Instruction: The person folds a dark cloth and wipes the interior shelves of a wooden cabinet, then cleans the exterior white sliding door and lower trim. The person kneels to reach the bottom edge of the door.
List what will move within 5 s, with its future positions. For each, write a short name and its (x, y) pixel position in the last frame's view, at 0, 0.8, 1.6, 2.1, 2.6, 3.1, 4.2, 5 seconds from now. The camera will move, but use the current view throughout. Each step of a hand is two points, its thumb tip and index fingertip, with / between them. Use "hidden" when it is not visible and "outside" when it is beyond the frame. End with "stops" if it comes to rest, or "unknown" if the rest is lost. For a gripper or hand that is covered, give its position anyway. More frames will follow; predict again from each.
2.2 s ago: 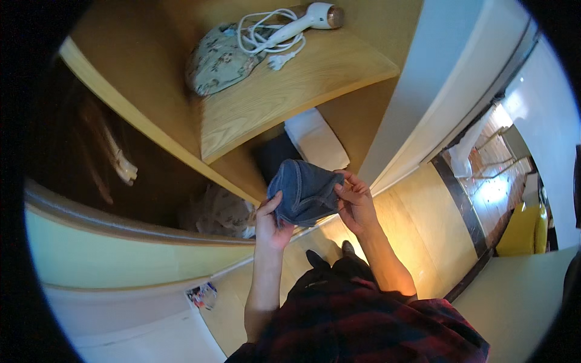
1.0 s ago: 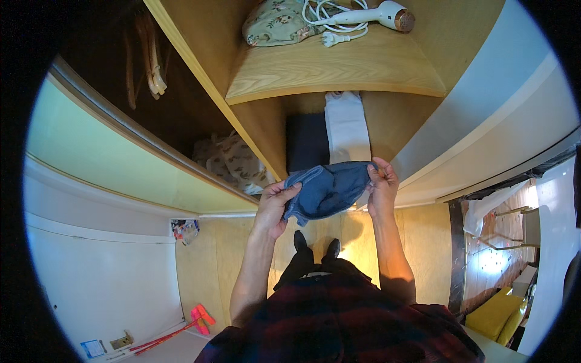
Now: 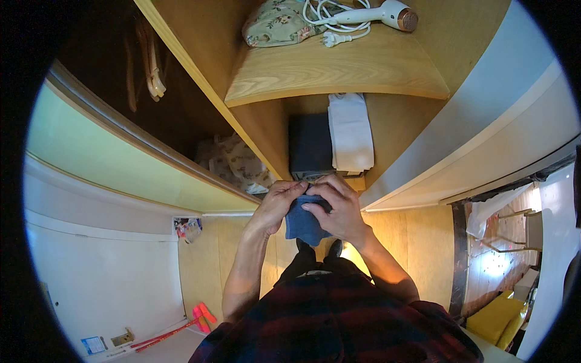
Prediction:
dark blue cleaning cloth: (305, 221) (315, 215) (321, 192) (313, 186) (316, 196) (324, 200) (328, 198) (336, 190)
left hand: (304, 184)/(312, 191) (302, 180)/(316, 194) (304, 206)/(304, 202) (286, 176)/(287, 165) (291, 186)/(291, 191) (284, 194)/(300, 188) (312, 190)/(303, 175) (316, 175)/(318, 175)
right hand: (309, 205)/(311, 191) (315, 193)/(318, 185) (344, 174)/(346, 175) (347, 179)/(348, 172) (344, 199)/(348, 196) (352, 179)/(346, 178) (345, 201)/(345, 183) (358, 185)/(356, 183)

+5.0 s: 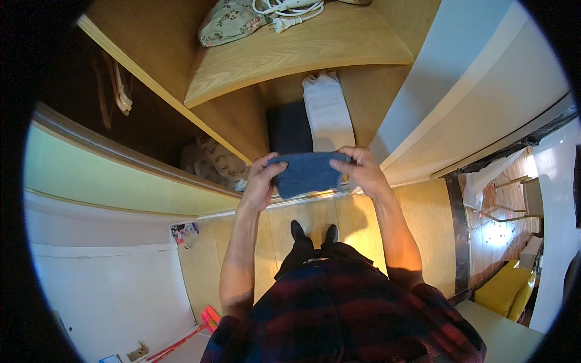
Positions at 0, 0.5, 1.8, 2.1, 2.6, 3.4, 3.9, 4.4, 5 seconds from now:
dark blue cleaning cloth: (308, 173) (322, 180) (288, 193) (285, 194) (275, 185) (276, 185) (282, 192) (273, 199) (275, 56)
left hand: (285, 161)/(287, 160) (303, 176)/(309, 171) (300, 205)/(289, 191) (282, 203)/(282, 192) (279, 205)/(278, 190) (275, 198)/(276, 188) (294, 220)/(296, 207) (292, 225)/(295, 212) (242, 186)/(231, 167)
right hand: (330, 166)/(329, 164) (339, 160)/(340, 158) (298, 199)/(295, 195) (294, 194)/(292, 191) (280, 204)/(275, 194) (284, 209)/(280, 189) (293, 181)/(290, 183) (287, 192)/(282, 193) (251, 82)/(266, 55)

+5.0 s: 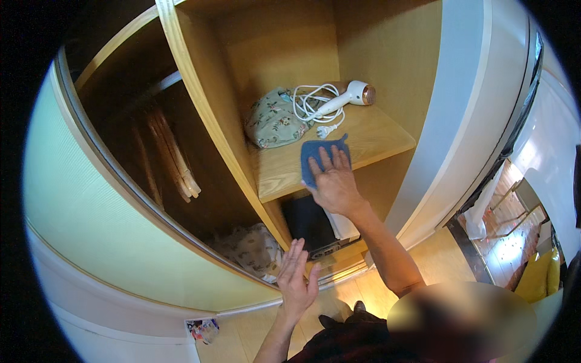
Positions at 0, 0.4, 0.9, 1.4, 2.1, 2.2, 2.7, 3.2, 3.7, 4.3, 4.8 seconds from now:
dark blue cleaning cloth: (324, 158) (278, 160) (385, 128) (370, 130) (395, 140) (365, 146) (360, 137) (289, 156) (276, 174) (343, 166) (392, 147)
left hand: (317, 264)/(307, 250) (293, 195)/(286, 181) (328, 165)/(323, 159) (344, 153)/(348, 143) (338, 142)/(336, 136) (322, 134)/(320, 129) (379, 148)/(369, 143) (305, 168)/(297, 162) (291, 187)/(282, 176) (358, 207)/(359, 195) (396, 194)/(399, 186)
right hand: (308, 180)/(315, 158) (266, 185)/(262, 168) (362, 137)/(369, 126) (356, 142)/(356, 131) (376, 150)/(384, 135) (346, 163)/(353, 144) (334, 178)/(326, 151) (281, 203)/(273, 164) (269, 215)/(259, 187) (327, 192)/(326, 172) (373, 167)/(383, 147)

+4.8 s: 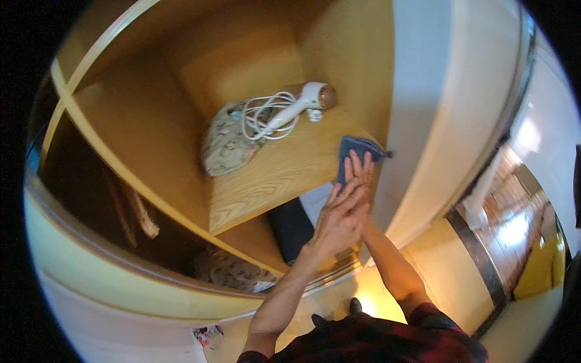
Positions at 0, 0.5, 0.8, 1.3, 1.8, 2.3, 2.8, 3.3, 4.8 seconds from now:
dark blue cleaning cloth: (359, 160) (243, 210) (91, 143) (184, 221) (295, 301) (383, 297) (414, 269) (477, 191) (459, 79)
left hand: (363, 215)/(367, 206) (209, 245)/(200, 235) (178, 251)/(166, 241) (192, 261)/(184, 253) (272, 294)/(291, 288) (367, 294)/(368, 288) (420, 275)/(414, 274) (447, 226)/(446, 214) (432, 150)/(419, 128)
right hand: (338, 183)/(348, 159) (259, 174)/(244, 176) (109, 183)/(86, 146) (191, 249)/(179, 222) (307, 285)/(297, 287) (401, 280)/(387, 281) (437, 273)/(426, 273) (486, 198)/(476, 180) (444, 106)/(456, 70)

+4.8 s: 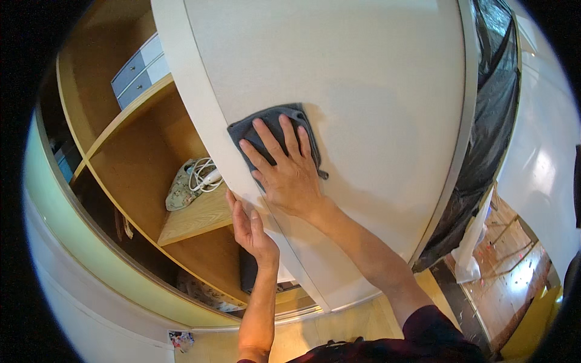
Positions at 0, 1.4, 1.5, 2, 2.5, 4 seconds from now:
dark blue cleaning cloth: (275, 145) (315, 127) (288, 124) (371, 96) (423, 85) (428, 110)
left hand: (252, 214)/(237, 197) (263, 175)/(262, 157) (268, 170)/(264, 151) (350, 140)/(351, 119) (414, 119)/(414, 104) (433, 138)/(432, 134)
right hand: (258, 176)/(245, 145) (292, 142)/(293, 110) (270, 151)/(263, 118) (352, 113)/(353, 79) (405, 94)/(414, 67) (414, 122)/(419, 100)

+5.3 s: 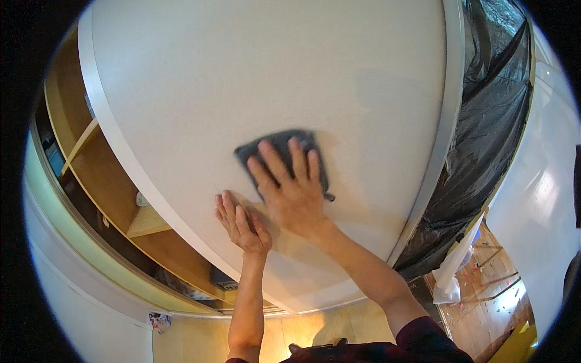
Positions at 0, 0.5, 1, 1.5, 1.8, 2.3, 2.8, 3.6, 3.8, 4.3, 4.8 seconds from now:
dark blue cleaning cloth: (283, 164) (266, 162) (250, 178) (232, 199) (191, 198) (176, 177) (211, 237) (223, 214) (228, 209) (273, 266) (274, 197)
left hand: (249, 215)/(240, 203) (243, 224)/(235, 210) (265, 237)/(260, 221) (253, 243)/(246, 229) (221, 241)/(210, 225) (209, 225)/(195, 207) (238, 270)/(224, 258) (246, 285)/(240, 276) (253, 287)/(248, 278) (265, 285)/(266, 281) (249, 272)/(248, 265)
right hand: (268, 188)/(258, 161) (244, 186)/(236, 156) (229, 196)/(225, 168) (215, 214)/(206, 192) (185, 216)/(170, 195) (174, 198)/(155, 177) (210, 253)/(190, 238) (219, 230)/(201, 216) (219, 226)/(205, 210) (266, 278)/(252, 268) (256, 211)/(258, 188)

